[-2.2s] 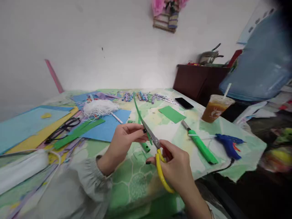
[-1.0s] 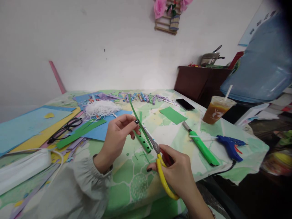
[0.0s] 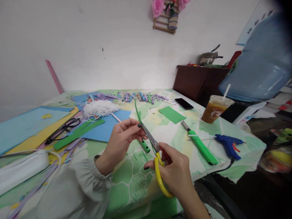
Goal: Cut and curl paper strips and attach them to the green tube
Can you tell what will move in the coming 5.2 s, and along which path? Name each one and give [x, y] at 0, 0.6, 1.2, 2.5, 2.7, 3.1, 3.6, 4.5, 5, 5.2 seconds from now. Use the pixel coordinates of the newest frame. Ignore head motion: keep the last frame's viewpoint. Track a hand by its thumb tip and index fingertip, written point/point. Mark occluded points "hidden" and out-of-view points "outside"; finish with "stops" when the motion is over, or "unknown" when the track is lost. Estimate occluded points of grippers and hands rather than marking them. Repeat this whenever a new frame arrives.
right hand: [153, 158]/[156, 152] [153, 158]/[156, 150] [154, 158]/[156, 150] [153, 158]/[156, 157] [151, 158]/[154, 154] [151, 158]/[153, 154] [148, 162]/[151, 155] [140, 162]/[151, 150] [138, 162]/[150, 152] [138, 161]/[150, 153]

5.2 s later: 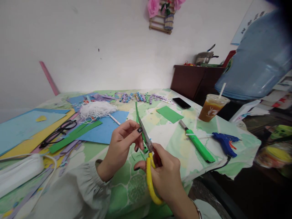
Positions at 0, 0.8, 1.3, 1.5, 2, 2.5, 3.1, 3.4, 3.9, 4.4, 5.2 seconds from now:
scissors with yellow and red handles: [151, 155] [163, 150] [162, 155] [162, 154] [161, 154] [157, 161] [154, 162] [154, 162] [156, 159] [152, 162] [153, 159]
thin green paper strip: [139, 123] [139, 128] [139, 129] [142, 129] [143, 127] [133, 124] [134, 122] stops
left hand: [142, 129]/[141, 132] [138, 125]/[137, 127] [137, 123]/[135, 128] [140, 125]/[139, 128] [145, 130]/[143, 132] [135, 125]/[132, 129] [136, 125]/[132, 129] [136, 124]/[133, 129] [133, 124]/[130, 126] stops
right hand: [136, 162]/[147, 153] [152, 152]/[155, 146] [152, 156]/[155, 158] [152, 155]/[155, 155] [148, 161]/[155, 156] [141, 177]/[147, 160] [139, 175]/[144, 163] [141, 172]/[145, 164] [144, 173]/[146, 159] [135, 174]/[150, 164] [139, 167]/[151, 160]

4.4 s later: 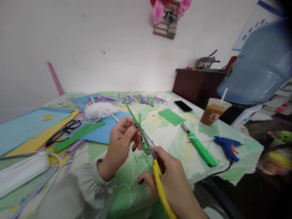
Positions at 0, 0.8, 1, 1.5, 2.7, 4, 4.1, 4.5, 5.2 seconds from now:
thin green paper strip: [137, 123] [136, 123] [134, 121] [137, 124] [131, 120] [140, 122] stops
left hand: [138, 126]/[135, 127] [138, 125]/[134, 128] [136, 124]/[132, 127] [138, 124]/[137, 127] [133, 121]/[130, 122] [141, 125]/[141, 129] stops
right hand: [139, 175]/[154, 165] [143, 168]/[154, 161] [148, 167]/[155, 151] [147, 165]/[153, 152] [147, 170]/[153, 158] [146, 166]/[153, 154] [145, 166]/[153, 155] [146, 165]/[152, 156] [147, 166]/[156, 166]

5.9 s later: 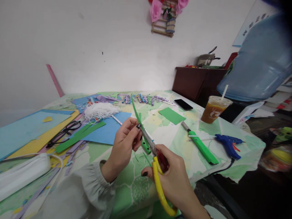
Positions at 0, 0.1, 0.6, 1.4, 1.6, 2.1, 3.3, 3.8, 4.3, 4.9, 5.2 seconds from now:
thin green paper strip: [139, 120] [139, 120] [139, 121] [140, 123] [140, 123] [142, 123] [142, 122] [142, 124] [141, 122] [142, 126] [144, 147]
left hand: [141, 125]/[140, 129] [141, 125]/[140, 129] [142, 125]/[141, 130] [141, 125]/[140, 130] [142, 125]/[139, 130] [144, 128]/[143, 133] [143, 128]/[143, 132] [143, 129]/[142, 132] [145, 132]/[144, 135] [142, 131]/[142, 136] [145, 130]/[145, 136]
right hand: [145, 167]/[152, 159] [143, 167]/[153, 160] [144, 165]/[153, 161] [148, 165]/[153, 163] [150, 162]/[156, 161] [147, 163]/[151, 159] [141, 163]/[152, 158] [148, 162]/[153, 161] stops

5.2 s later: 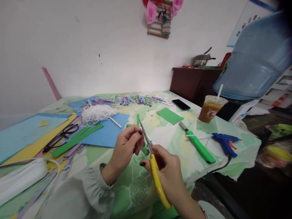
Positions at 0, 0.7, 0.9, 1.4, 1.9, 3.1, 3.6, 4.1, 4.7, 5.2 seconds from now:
scissors with yellow and red handles: [152, 157] [166, 143] [166, 144] [162, 150] [163, 151] [166, 152] [160, 159] stops
thin green paper strip: [141, 148] [138, 172] [145, 135] [140, 132] [142, 133] [141, 129] [141, 127] stops
left hand: [142, 131]/[142, 137] [141, 156]/[140, 159] [148, 141]/[145, 144] [139, 131]/[138, 136] [141, 134]/[142, 140] [138, 129]/[140, 133] [140, 133]/[142, 133] [144, 131]/[144, 132] stops
right hand: [145, 162]/[148, 160] [158, 143]/[160, 140] [159, 144]/[160, 141] [156, 150]/[159, 145] [157, 151]/[160, 145] [159, 153]/[163, 145] [153, 161]/[157, 150] [153, 159]/[156, 148] [153, 157]/[157, 145] [152, 157]/[157, 144]

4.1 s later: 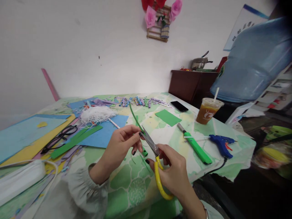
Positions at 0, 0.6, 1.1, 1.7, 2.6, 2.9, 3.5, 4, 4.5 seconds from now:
scissors with yellow and red handles: [157, 159] [157, 159] [157, 159] [156, 159] [162, 155] [163, 152] [162, 148] [168, 149] [165, 164]
thin green paper strip: [140, 128] [139, 128] [140, 128] [140, 129] [140, 131] [138, 130] [140, 128] [136, 125] [129, 120]
left hand: [142, 133]/[142, 134] [143, 132]/[143, 133] [144, 133]/[143, 134] [144, 133]/[143, 134] [139, 129]/[138, 131] [138, 128]/[136, 130] [147, 135]/[145, 137] [146, 134]/[144, 140] [136, 124]/[136, 132]
right hand: [152, 160]/[155, 149] [151, 158]/[155, 146] [150, 158]/[155, 146] [148, 160]/[155, 147] [150, 159]/[153, 152] [154, 152]/[152, 146] [150, 151]/[153, 143] [158, 148]/[157, 143] [154, 183]/[154, 165]

